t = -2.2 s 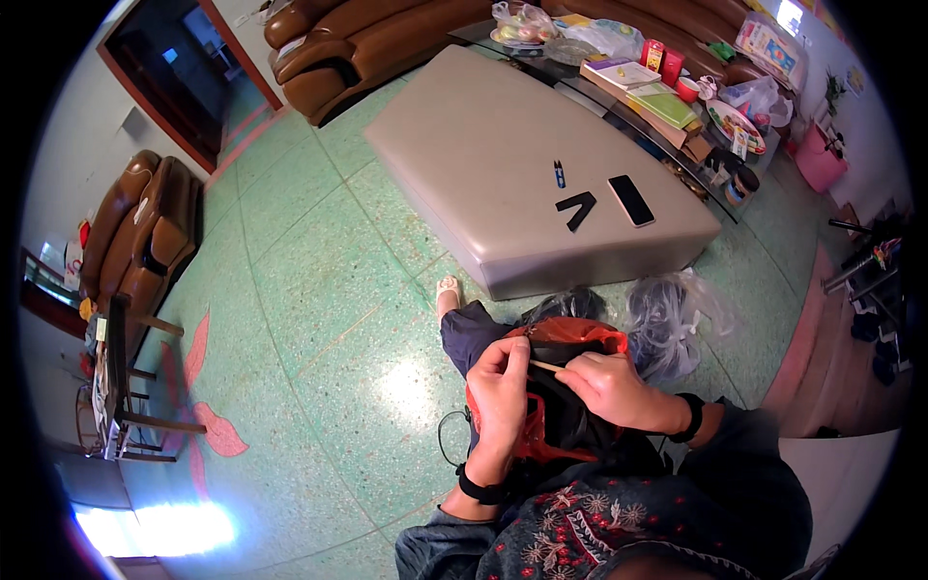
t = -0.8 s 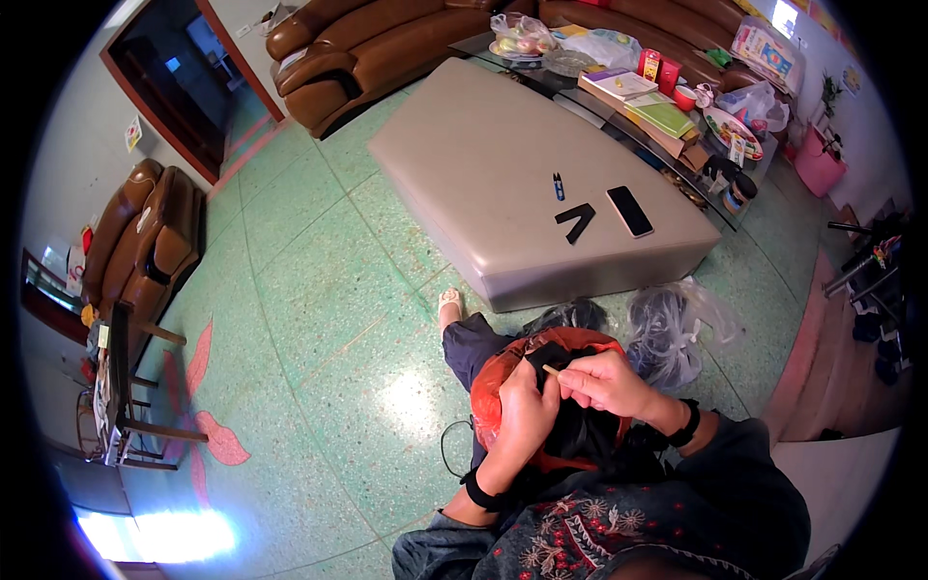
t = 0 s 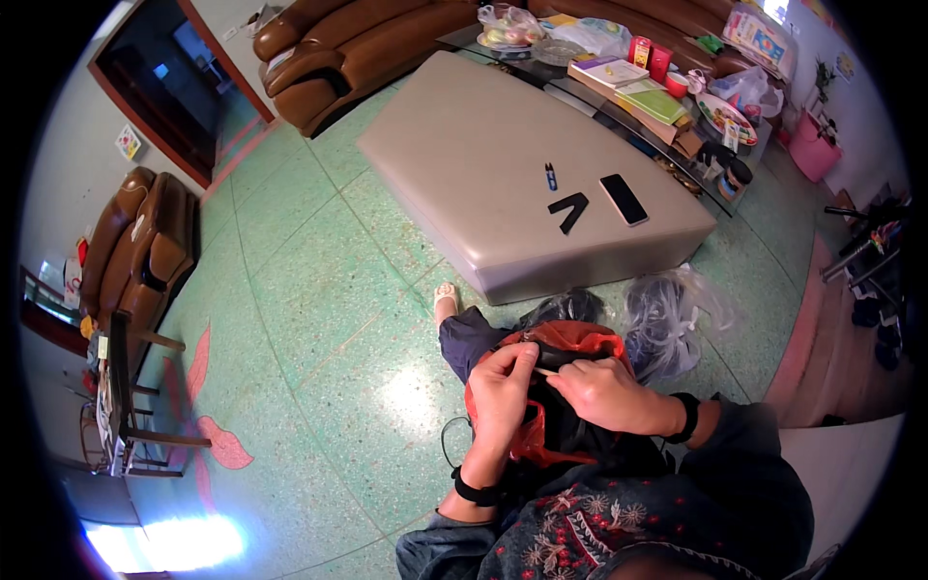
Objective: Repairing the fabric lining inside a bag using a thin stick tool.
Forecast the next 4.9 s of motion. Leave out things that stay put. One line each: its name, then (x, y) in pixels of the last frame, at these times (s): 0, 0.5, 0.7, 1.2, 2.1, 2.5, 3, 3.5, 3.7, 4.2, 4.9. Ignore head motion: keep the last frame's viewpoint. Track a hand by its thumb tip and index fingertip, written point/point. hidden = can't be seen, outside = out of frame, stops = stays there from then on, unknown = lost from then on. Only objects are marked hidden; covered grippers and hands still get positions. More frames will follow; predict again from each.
thin wooden stick: (550, 373) (558, 355) (555, 360) (552, 356) (553, 367) (560, 360) (553, 369) (564, 359) stops
black fabric: (550, 361) (555, 343) (548, 350) (550, 347) (549, 353) (557, 352) (554, 356) (557, 344) stops
left hand: (531, 344)/(535, 344) (553, 359)/(546, 340) (541, 356)/(535, 338) (515, 340)/(528, 339) (551, 360)/(547, 340) (538, 348)/(530, 337) (528, 343)/(537, 341) (555, 356)/(549, 341) (557, 356)/(550, 345) (538, 343)/(542, 338) (564, 361)/(560, 341)
right hand: (554, 382)/(573, 382) (568, 360)/(572, 368) (567, 365)/(575, 377) (563, 367)/(575, 367) (562, 373)/(569, 394) (570, 366)/(579, 365) (561, 377)/(577, 376) (575, 367)/(577, 377) (577, 366)/(579, 388) (577, 369)/(588, 371) (580, 367)/(579, 385)

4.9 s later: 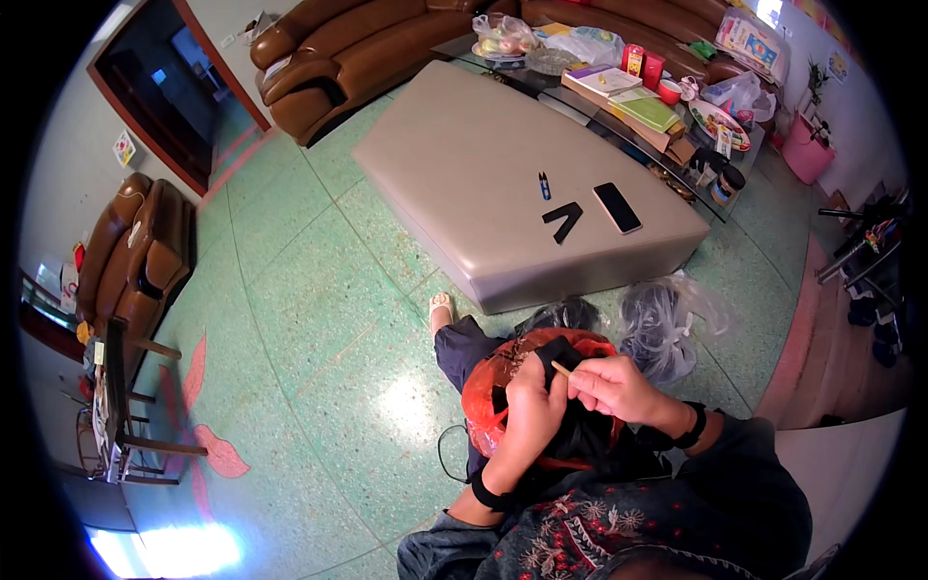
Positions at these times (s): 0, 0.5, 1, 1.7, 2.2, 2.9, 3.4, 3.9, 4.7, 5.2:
thin wooden stick: (563, 370) (557, 367) (584, 339) (588, 337) (595, 327) (575, 339) (598, 335) (597, 334) (610, 337) (595, 353)
black fabric: (557, 354) (553, 354) (572, 372) (574, 381) (565, 365) (569, 378) stops
left hand: (560, 368)/(556, 348) (533, 350)/(533, 337) (555, 364)/(555, 358) (560, 368)/(562, 372) (569, 378)/(558, 351) (550, 365)/(551, 350) (552, 374)/(551, 354) (554, 367)/(552, 356) (553, 375)/(551, 362) (552, 382)/(553, 372)
right hand: (576, 374)/(575, 392) (565, 375)/(574, 373) (576, 368)/(582, 354) (580, 370)/(585, 371) (578, 350)/(578, 347) (563, 355)/(573, 356) (579, 346)/(574, 340) (575, 351)/(567, 350) (578, 357)/(573, 349) (577, 375)/(574, 363)

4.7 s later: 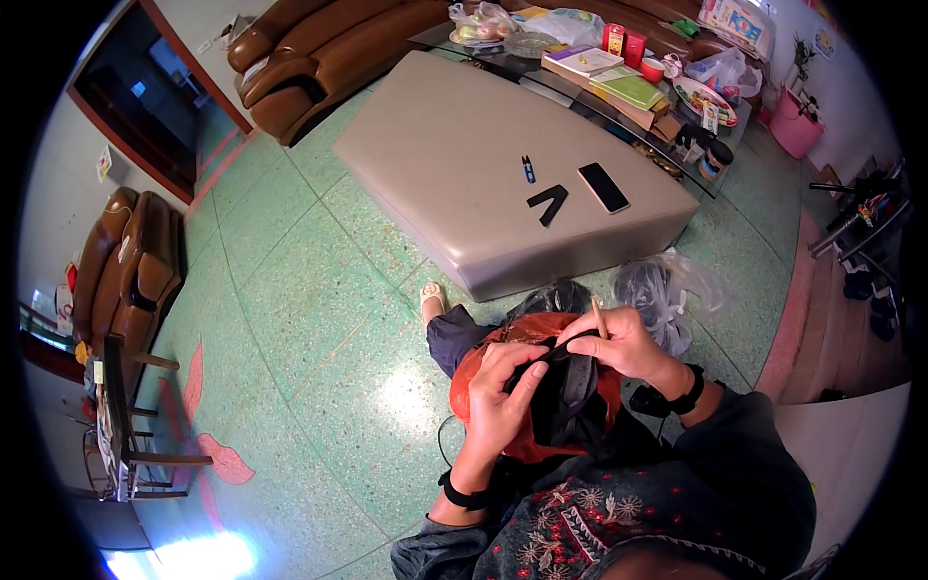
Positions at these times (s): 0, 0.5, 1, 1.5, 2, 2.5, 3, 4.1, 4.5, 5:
thin wooden stick: (600, 320) (586, 338) (575, 354) (566, 367) (579, 311) (563, 318) (551, 355) (585, 327) (570, 353) (609, 403)
black fabric: (558, 360) (556, 362) (547, 364) (543, 368) (562, 366) (544, 352) (545, 375) (555, 367) (543, 372) (548, 387)
left hand: (544, 362)/(541, 349) (543, 369)/(543, 359) (534, 365)/(524, 357) (528, 358)/(519, 352) (537, 377)/(538, 372) (533, 353)/(530, 363) (522, 347)/(518, 340) (520, 358)/(521, 357) (517, 360)/(519, 358) (524, 387)/(529, 374)
right hand: (568, 342)/(563, 334) (568, 361)/(564, 348) (558, 367)/(554, 352) (552, 371)/(547, 358) (568, 340)/(569, 332) (545, 347)/(537, 326) (559, 355)/(552, 345) (582, 336)/(580, 333) (566, 352)/(564, 341) (583, 383)/(571, 378)

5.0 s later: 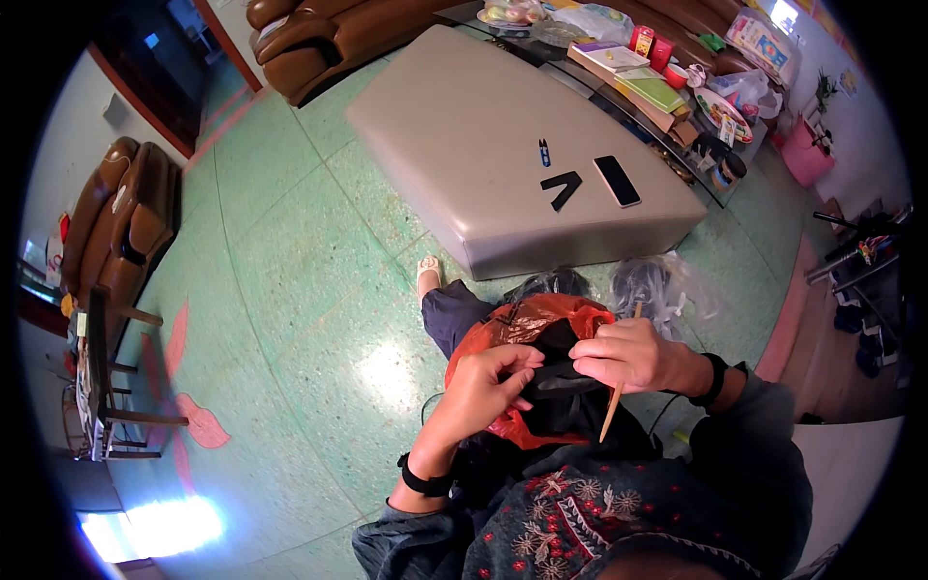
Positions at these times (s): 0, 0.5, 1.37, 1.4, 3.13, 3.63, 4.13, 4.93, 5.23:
thin wooden stick: (618, 389) (627, 391) (629, 369) (630, 369) (628, 303) (590, 327) (602, 355) (596, 334) (588, 328)
black fabric: (557, 367) (565, 365) (570, 346) (571, 345) (565, 343) (563, 363) (552, 362) (545, 344) (543, 341)
left hand: (531, 365)/(537, 352) (546, 365)/(546, 353) (541, 351)/(547, 336) (540, 350)/(547, 336) (545, 335)/(543, 330) (555, 341)/(552, 338) (532, 345)/(530, 344) (543, 343)/(548, 331) (552, 342)/(550, 339)
right hand: (592, 366)/(583, 359) (597, 369)/(593, 366) (589, 351)/(603, 326) (589, 350)/(604, 328) (578, 324)/(576, 317) (566, 335)/(564, 334) (580, 372)/(586, 365) (566, 343)/(574, 341) (565, 337)/(570, 339)

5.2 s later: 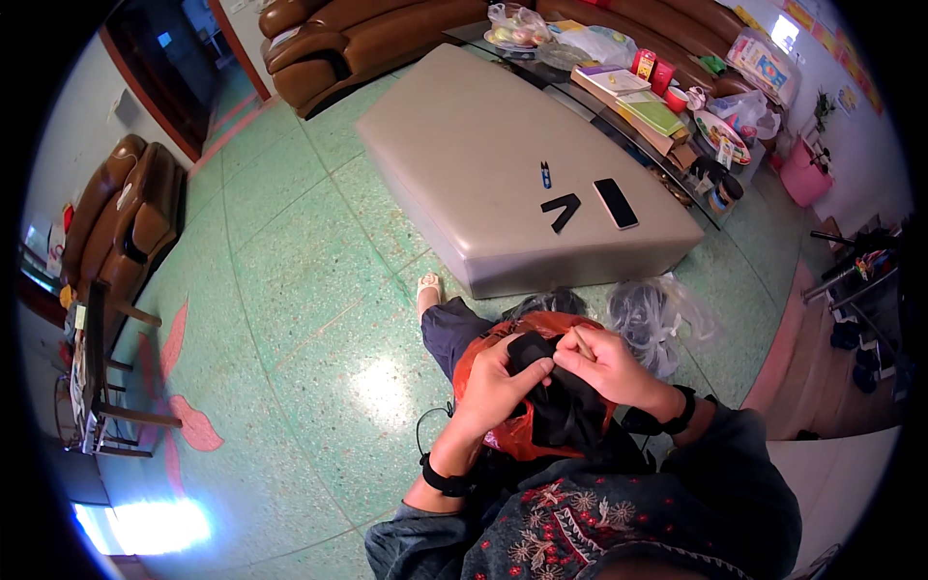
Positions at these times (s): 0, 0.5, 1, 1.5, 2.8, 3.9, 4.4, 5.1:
thin wooden stick: (583, 345) (578, 359) (557, 362) (581, 354) (576, 381) (575, 366) (612, 337) (597, 333)
black fabric: (539, 357) (538, 349) (538, 355) (543, 360) (545, 360) (554, 360) (562, 355) (546, 353)
left hand: (548, 358)/(546, 355) (547, 350)/(549, 345) (554, 360)/(552, 359) (538, 343)/(543, 336) (534, 339)/(542, 329) (556, 341)/(552, 332) (551, 353)/(552, 354) (532, 345)/(539, 337)
right hand: (561, 353)/(565, 355) (565, 349)/(568, 339) (559, 362)/(569, 349) (559, 357)/(566, 349) (560, 366)/(570, 354) (565, 355)/(576, 345) (581, 339)/(584, 334) (567, 354)/(571, 348)

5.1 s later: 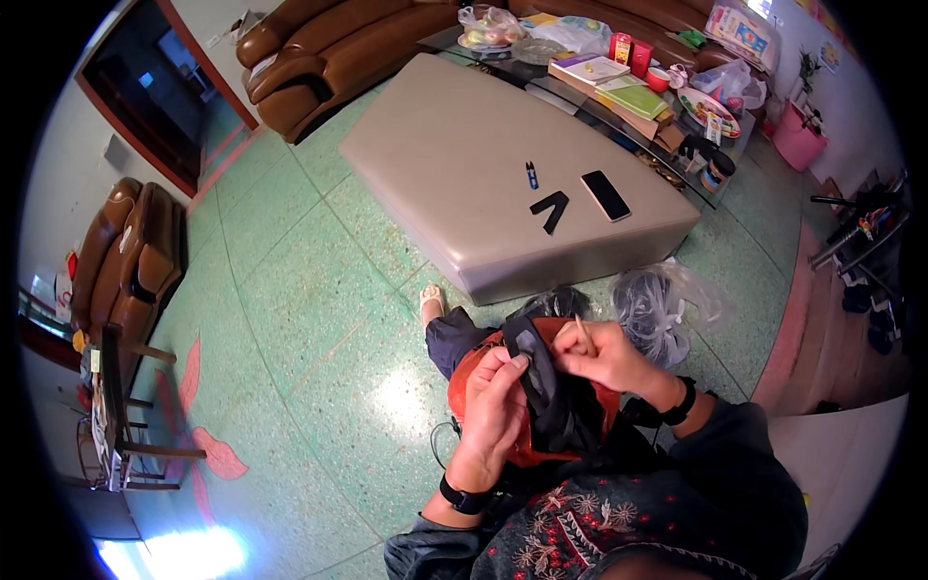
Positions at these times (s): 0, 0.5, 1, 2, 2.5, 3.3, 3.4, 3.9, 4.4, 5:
thin wooden stick: (586, 336) (562, 405) (588, 331) (569, 324) (574, 330) (598, 328) (595, 329) (585, 337) (593, 332) (596, 332)
black fabric: (536, 361) (534, 371) (552, 357) (547, 354) (547, 366) (563, 358) (559, 355) (556, 351) (556, 345) (554, 340)
left hand: (522, 355)/(528, 346) (526, 371)/(535, 360) (544, 365)/(538, 356) (537, 353)/(522, 345) (539, 374)/(555, 373) (549, 378)/(544, 362) (552, 373)/(546, 363) (546, 361)/(537, 364) (543, 361)/(535, 366) (533, 365)/(527, 362)
right hand: (557, 360)/(561, 353) (563, 374)/(548, 371) (559, 355)/(569, 353) (548, 347)/(553, 336) (555, 359)/(553, 356) (563, 348)/(580, 347) (561, 346)/(580, 346) (555, 347)/(562, 345) (557, 343)/(566, 341) (559, 337)/(564, 337)

